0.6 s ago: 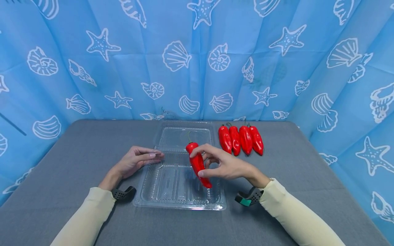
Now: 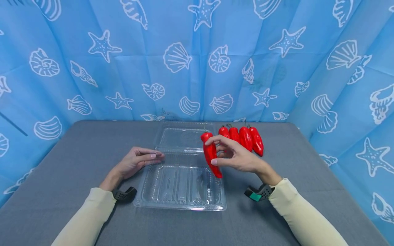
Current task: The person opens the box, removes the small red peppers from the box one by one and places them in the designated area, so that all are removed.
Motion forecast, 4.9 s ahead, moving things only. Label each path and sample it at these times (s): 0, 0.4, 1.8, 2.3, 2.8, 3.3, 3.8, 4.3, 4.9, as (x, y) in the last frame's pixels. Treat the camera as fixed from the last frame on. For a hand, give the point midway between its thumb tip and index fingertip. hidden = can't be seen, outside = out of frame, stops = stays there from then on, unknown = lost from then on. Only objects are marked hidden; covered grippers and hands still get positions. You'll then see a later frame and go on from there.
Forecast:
red pepper: (211, 154) (217, 147) (264, 128) (273, 132) (276, 137) (271, 140) (268, 141) stops
right hand: (215, 154) (221, 146) (268, 122) (278, 125) (280, 130) (273, 134) (269, 135) stops

